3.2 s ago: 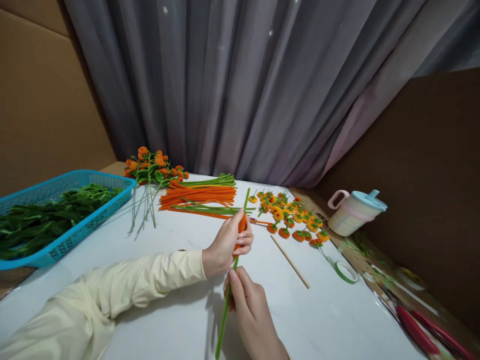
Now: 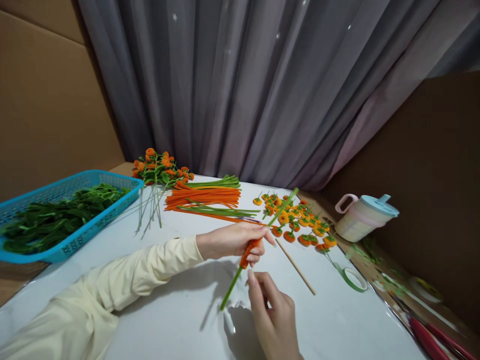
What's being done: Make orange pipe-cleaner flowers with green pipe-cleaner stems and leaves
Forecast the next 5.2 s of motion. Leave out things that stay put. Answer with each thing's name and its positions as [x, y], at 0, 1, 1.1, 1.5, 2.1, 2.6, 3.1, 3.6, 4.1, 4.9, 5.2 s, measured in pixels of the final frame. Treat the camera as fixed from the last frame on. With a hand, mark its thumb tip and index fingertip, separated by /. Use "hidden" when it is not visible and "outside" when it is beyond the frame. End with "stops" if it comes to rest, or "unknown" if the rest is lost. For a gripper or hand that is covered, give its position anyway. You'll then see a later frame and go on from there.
orange pipe-cleaner coil on green stem: [249, 250] [256, 270] [256, 270] [251, 263] [250, 263] [250, 266] [249, 247] [245, 255] [242, 235] [243, 233] [244, 248]
left hand: [272, 228]/[273, 245] [282, 266]/[267, 282] [282, 268]/[265, 282] [280, 261]/[261, 272] [278, 267]/[258, 276] [274, 270]/[254, 277] [267, 245]/[246, 245] [252, 257]/[239, 247] [255, 231]/[240, 234] [252, 224]/[240, 233] [256, 225]/[259, 245]
right hand: [253, 279]/[249, 292] [328, 286]/[323, 274] [329, 287]/[325, 273] [323, 320]/[316, 306] [251, 331]/[245, 330] [270, 321]/[263, 329] [239, 286]/[237, 304] [259, 310]/[261, 335] [235, 280]/[235, 302] [242, 270]/[236, 285] [259, 269]/[251, 276]

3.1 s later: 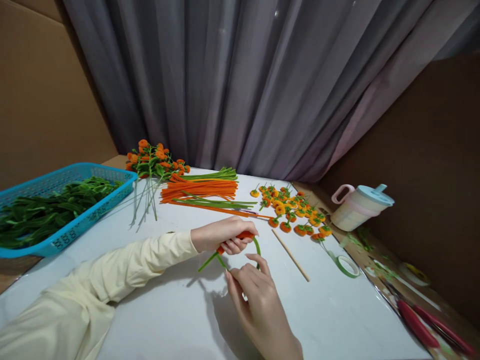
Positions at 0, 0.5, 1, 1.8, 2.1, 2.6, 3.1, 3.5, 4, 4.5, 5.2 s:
orange pipe-cleaner coil on green stem: [243, 237] [239, 245] [237, 226] [238, 223] [238, 238] [223, 231] [225, 231] [224, 233] [222, 230] [223, 238] [223, 237]
left hand: [261, 234]/[241, 235] [246, 247]/[234, 238] [250, 222]/[234, 224] [247, 215]/[234, 223] [251, 215]/[253, 235] [227, 235]/[228, 241] [226, 231]/[227, 241] [223, 224]/[223, 235] [220, 222]/[223, 231] [223, 229]/[225, 242] [220, 231]/[225, 237]
right hand: [233, 275]/[230, 292] [252, 297]/[254, 319] [229, 269]/[229, 290] [236, 259]/[230, 273] [252, 258]/[245, 264] [251, 246]/[243, 256] [238, 251]/[234, 258] [234, 253]/[230, 255] [235, 248]/[228, 247] [233, 250]/[233, 262] [240, 256]/[229, 257]

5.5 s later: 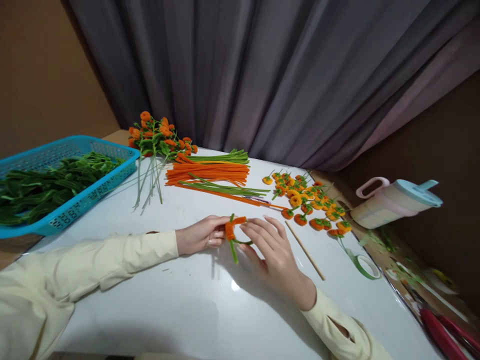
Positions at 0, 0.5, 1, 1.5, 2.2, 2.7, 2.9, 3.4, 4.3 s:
orange pipe-cleaner coil on green stem: [232, 228] [222, 234] [223, 241] [231, 240] [238, 232] [237, 232] [238, 234] [235, 232] [245, 222]
left hand: [237, 218]/[231, 227] [237, 219]/[226, 233] [240, 225]/[226, 241] [241, 227]/[229, 242] [238, 241]/[240, 239] [240, 242]/[234, 242] [239, 244]/[233, 246] [234, 242]/[229, 243] [237, 216]/[228, 226]
right hand: [243, 244]/[237, 233] [241, 247]/[229, 244] [244, 238]/[231, 237] [251, 231]/[243, 237] [245, 240]/[241, 245] [248, 241]/[240, 251] [254, 239]/[243, 247] [260, 231]/[258, 240] [255, 231]/[248, 239]

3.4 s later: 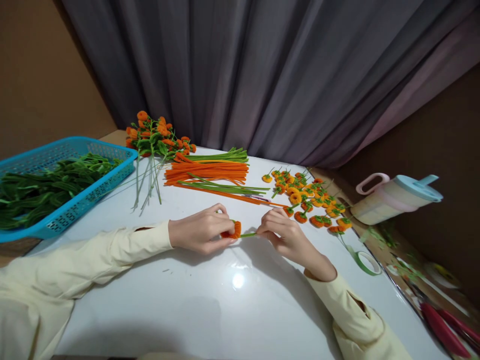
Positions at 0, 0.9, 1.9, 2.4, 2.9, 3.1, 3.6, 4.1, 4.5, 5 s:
orange pipe-cleaner coil on green stem: [235, 231] [245, 221] [234, 221] [230, 216] [228, 223] [227, 219] [227, 229] [226, 241] [237, 220] [235, 230]
left hand: [234, 241]/[229, 243] [237, 215]/[228, 225] [235, 203]/[233, 216] [235, 201]/[235, 215] [230, 224]/[225, 231] [231, 220]/[228, 228] [223, 228]/[225, 236] [221, 239]/[220, 250] [240, 231]/[248, 213] [238, 237]/[244, 229]
right hand: [261, 230]/[258, 239] [255, 230]/[249, 238] [249, 241]/[241, 246] [249, 239]/[244, 246] [251, 239]/[244, 247] [260, 237]/[250, 244] [245, 230]/[242, 217] [253, 237]/[248, 246] [254, 226]/[255, 238] [259, 233]/[260, 247]

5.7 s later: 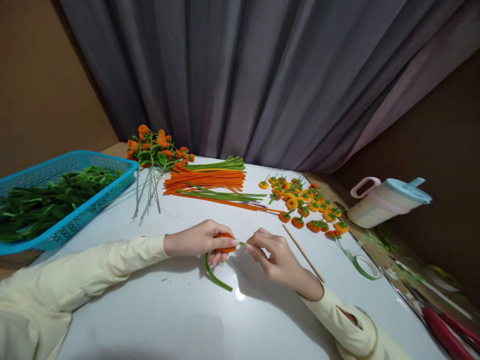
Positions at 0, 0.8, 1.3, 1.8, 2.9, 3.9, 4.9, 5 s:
orange pipe-cleaner coil on green stem: [227, 244] [226, 246] [227, 245] [230, 240] [228, 243] [232, 238] [233, 223] [233, 227]
left hand: [242, 243]/[230, 254] [236, 238]/[231, 243] [235, 236]/[232, 243] [235, 231]/[232, 235] [236, 240]/[232, 247] [228, 231]/[226, 231] [223, 220]/[220, 224] [221, 221]/[219, 226]
right hand: [250, 245]/[250, 258] [236, 246]/[235, 254] [237, 252]/[238, 262] [233, 252]/[236, 246] [236, 249]/[239, 252] [242, 232]/[240, 232] [233, 222]/[235, 221] [231, 225]/[233, 223]

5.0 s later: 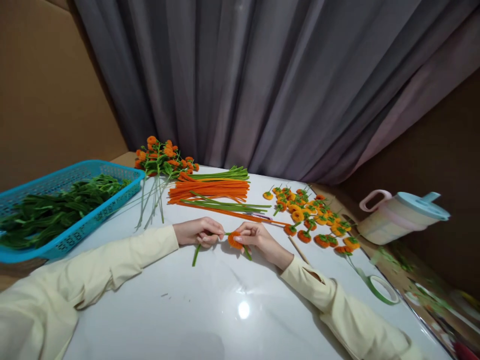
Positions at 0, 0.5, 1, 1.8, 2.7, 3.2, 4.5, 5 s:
orange pipe-cleaner coil on green stem: [235, 240] [230, 247] [230, 240] [222, 248] [223, 251] [228, 245] [226, 242] [225, 241]
left hand: [223, 234]/[221, 239] [232, 235]/[225, 243] [231, 228]/[219, 234] [235, 247]/[230, 251] [233, 250]/[223, 244] [232, 247]/[230, 241] [233, 249]/[231, 247] [238, 242]/[232, 245]
right hand: [234, 238]/[236, 236] [231, 242]/[231, 240] [238, 248]/[244, 256] [235, 251]/[241, 258] [228, 256]/[228, 255] [232, 256]/[232, 249] [236, 249]/[233, 245] [235, 247]/[235, 248]

